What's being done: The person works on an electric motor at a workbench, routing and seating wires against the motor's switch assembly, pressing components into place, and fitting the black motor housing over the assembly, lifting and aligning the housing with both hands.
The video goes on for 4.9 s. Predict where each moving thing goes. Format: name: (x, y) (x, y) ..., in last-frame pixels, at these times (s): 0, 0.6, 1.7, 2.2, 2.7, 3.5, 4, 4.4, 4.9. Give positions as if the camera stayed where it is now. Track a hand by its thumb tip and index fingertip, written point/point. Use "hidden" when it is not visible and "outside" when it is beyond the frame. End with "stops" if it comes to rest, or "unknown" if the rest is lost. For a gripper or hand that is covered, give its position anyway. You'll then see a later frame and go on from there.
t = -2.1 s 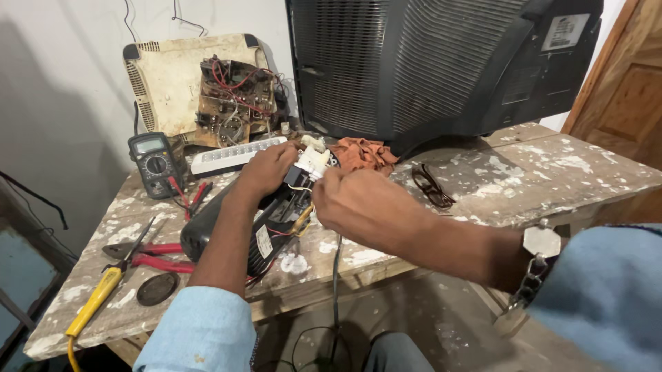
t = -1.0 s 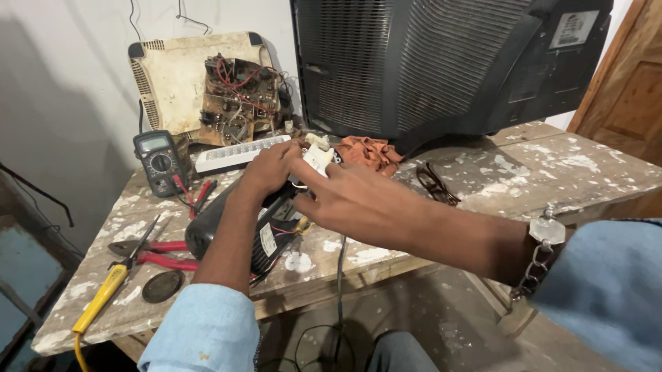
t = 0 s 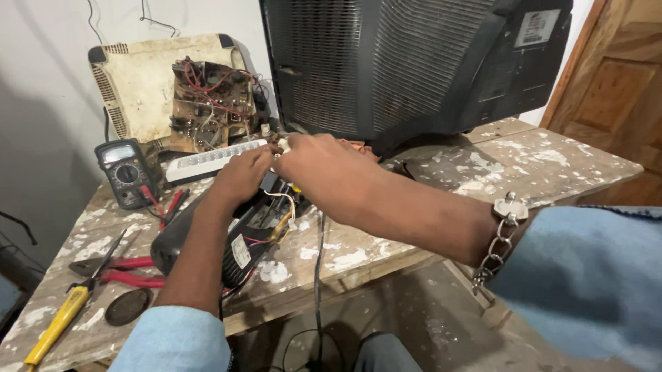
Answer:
electric motor with white gearbox and wires: (273, 180) (275, 177) (289, 174) (284, 175) (283, 175) (282, 171) (288, 167) (284, 172) (291, 169)
right hand: (313, 177)/(296, 172) (309, 187)/(307, 187) (305, 190)/(326, 170) (322, 206)/(324, 203) (297, 203)/(291, 169) (315, 203)/(314, 199) (283, 207)/(281, 159) (314, 197)/(312, 197) (293, 236)/(287, 225)

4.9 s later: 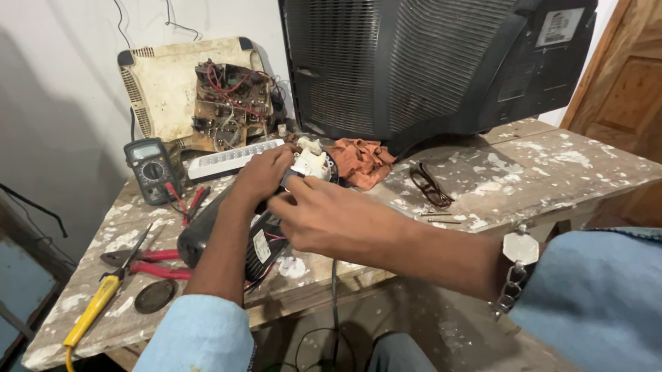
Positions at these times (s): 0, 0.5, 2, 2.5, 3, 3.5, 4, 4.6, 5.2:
yellow-handled screwdriver: hidden (319, 178) (309, 194) (312, 185) hidden hidden hidden hidden hidden
electric motor with white gearbox and wires: (307, 168) (299, 174) (291, 179) (297, 175) (291, 172) (295, 170) (300, 161) (299, 169) (300, 171)
right hand: (310, 233)/(304, 222) (313, 181)/(305, 154) (308, 206)/(293, 167) (303, 201)/(317, 165) (322, 182)/(302, 171) (316, 190)/(324, 188) (324, 200)/(290, 188) (322, 203)/(318, 189) (335, 196)/(335, 189)

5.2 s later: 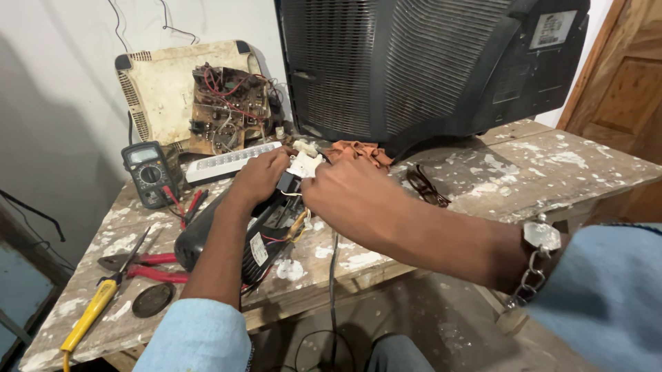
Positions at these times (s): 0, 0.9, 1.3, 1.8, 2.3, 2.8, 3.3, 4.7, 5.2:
yellow-handled screwdriver: hidden (310, 192) hidden hidden hidden hidden (287, 184) hidden (346, 201)
electric motor with white gearbox and wires: (298, 174) (293, 175) (292, 175) (302, 165) (290, 169) (296, 163) (297, 158) (302, 176) (304, 175)
right hand: (332, 198)/(333, 191) (314, 202)/(324, 182) (307, 195)/(325, 183) (316, 228)/(293, 198) (320, 196)/(322, 198) (288, 213)/(300, 181) (308, 204)/(295, 196) (322, 253)/(296, 240) (352, 209)/(364, 184)

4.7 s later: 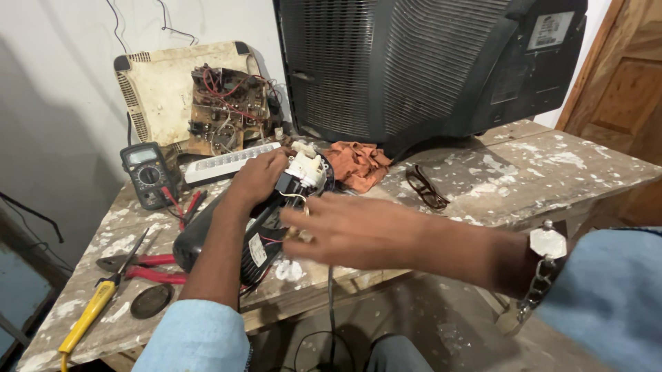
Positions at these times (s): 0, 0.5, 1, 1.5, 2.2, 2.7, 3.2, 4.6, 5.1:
yellow-handled screwdriver: hidden (345, 201) (336, 201) (324, 199) (323, 213) (331, 183) hidden hidden hidden
right hand: (321, 253)/(295, 241) (351, 209)/(363, 185) (319, 214)/(349, 191) (339, 211)/(337, 199) (330, 244)/(322, 221) (325, 189)/(344, 174) (327, 222)/(294, 205) (325, 221)/(297, 204) (336, 197)/(347, 198)

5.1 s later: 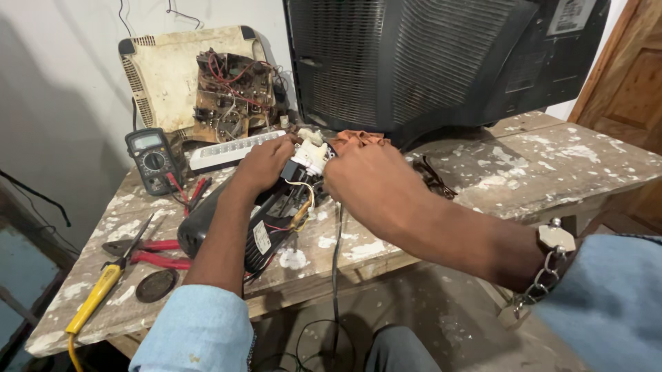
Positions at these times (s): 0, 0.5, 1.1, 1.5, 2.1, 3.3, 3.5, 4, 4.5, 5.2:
yellow-handled screwdriver: hidden hidden hidden hidden hidden hidden (327, 185) (412, 127) (376, 173) (379, 184)
electric motor with white gearbox and wires: (307, 164) (302, 158) (301, 161) (300, 157) (296, 156) (301, 161) (303, 164) (307, 167) stops
right hand: (341, 186)/(352, 188) (319, 191)/(323, 178) (319, 191)/(281, 158) (329, 188)/(304, 165) (320, 180)/(300, 142) (335, 193)/(329, 182) (361, 178)/(342, 164) (433, 141)/(437, 145) (387, 179)/(396, 177) (329, 200)/(334, 192)

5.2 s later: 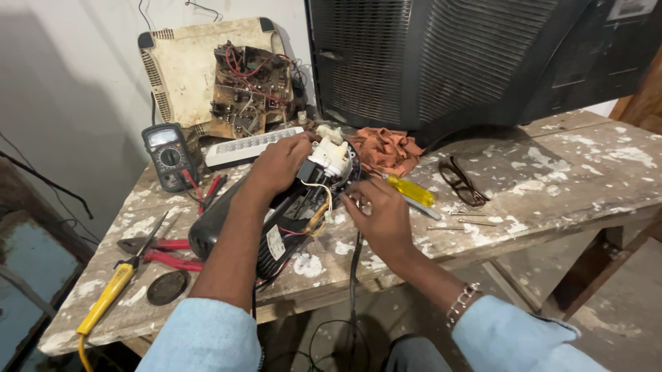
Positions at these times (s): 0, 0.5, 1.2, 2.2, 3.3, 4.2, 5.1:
electric motor with white gearbox and wires: (326, 166) (327, 165) (328, 165) (327, 165) (335, 175) (347, 192) (333, 184)
left hand: (305, 142)/(311, 142) (306, 141)/(312, 139) (307, 140)/(313, 142) (308, 141)/(313, 142) (329, 154)/(324, 145) (346, 168)/(342, 159) (324, 161)/(320, 153)
right hand: (346, 200)/(352, 192) (336, 195)/(343, 186) (338, 194)/(343, 185) (342, 196)/(344, 183) (348, 201)/(342, 203) (348, 213)/(349, 217) (341, 205)/(349, 210)

